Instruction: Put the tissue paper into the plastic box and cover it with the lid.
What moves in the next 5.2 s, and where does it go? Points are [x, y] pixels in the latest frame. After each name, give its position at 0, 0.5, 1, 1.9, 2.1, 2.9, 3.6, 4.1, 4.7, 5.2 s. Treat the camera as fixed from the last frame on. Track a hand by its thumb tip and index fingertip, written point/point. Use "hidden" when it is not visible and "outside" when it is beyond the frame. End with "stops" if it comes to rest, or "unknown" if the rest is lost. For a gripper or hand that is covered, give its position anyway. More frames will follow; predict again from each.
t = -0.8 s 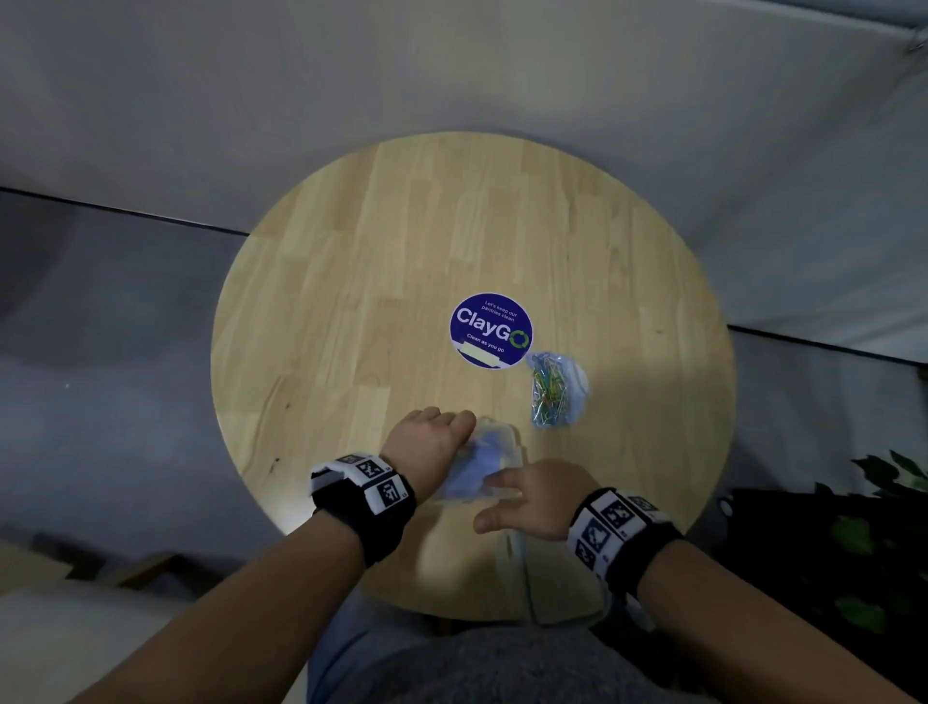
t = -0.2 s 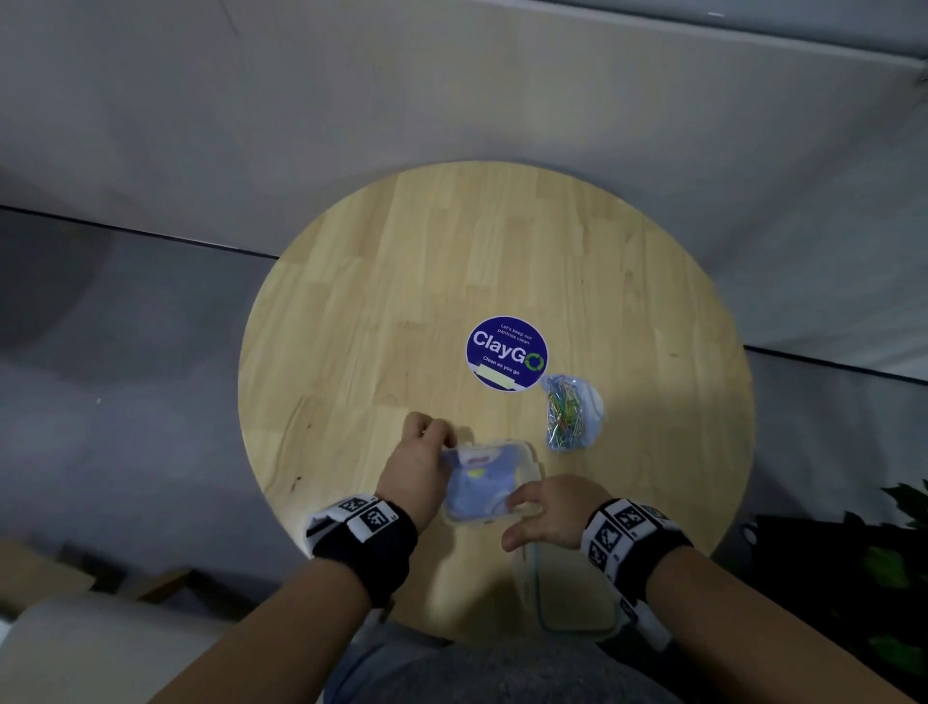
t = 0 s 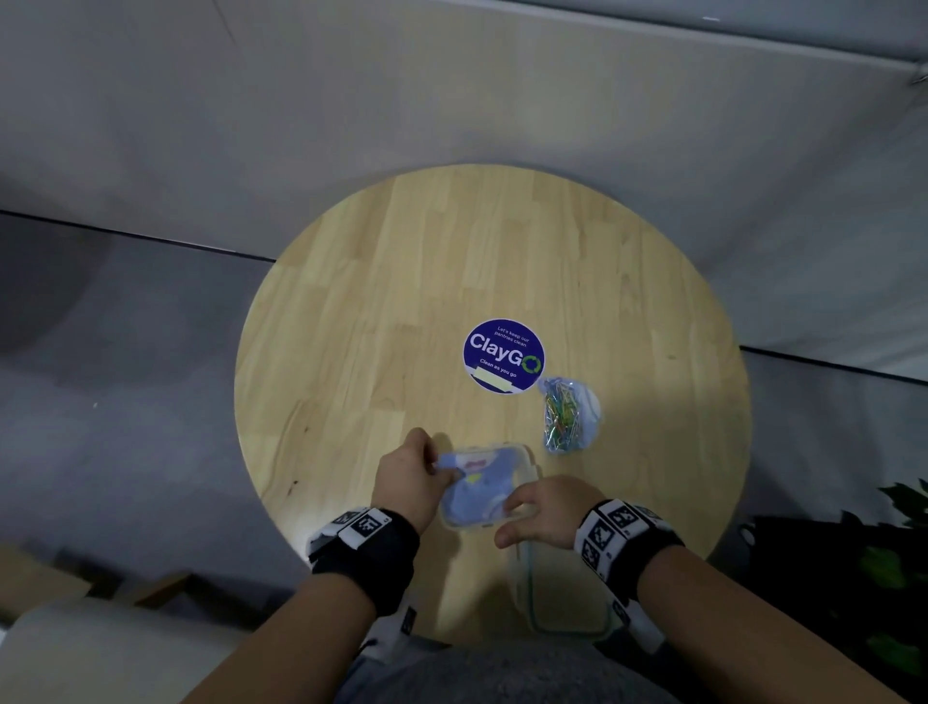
clear plastic box: [487, 486] [487, 483] [497, 492] [497, 494] [497, 491] [495, 491] [502, 491] [512, 484] [499, 465] [489, 472]
clear lid with green rim: [567, 585] [567, 585] [509, 474] [500, 493] [501, 491] [495, 491] [508, 491] [516, 484] [507, 463] [494, 473]
left hand: [454, 469]/[431, 459] [446, 468]/[444, 468] [436, 477]/[439, 473] [442, 476]/[452, 477] [448, 472]/[450, 470] [453, 476]/[444, 467] [480, 498]/[495, 441] [521, 533]/[486, 437] [509, 520]/[467, 407] [447, 548]/[460, 437]
right hand: [493, 541]/[506, 509] [501, 518]/[496, 489] [534, 442]/[523, 445] [523, 464]/[531, 448] [523, 463]/[531, 447] [519, 460]/[533, 446] [533, 456]/[548, 461] [535, 454]/[544, 471] [514, 465]/[514, 417] [515, 456]/[506, 405]

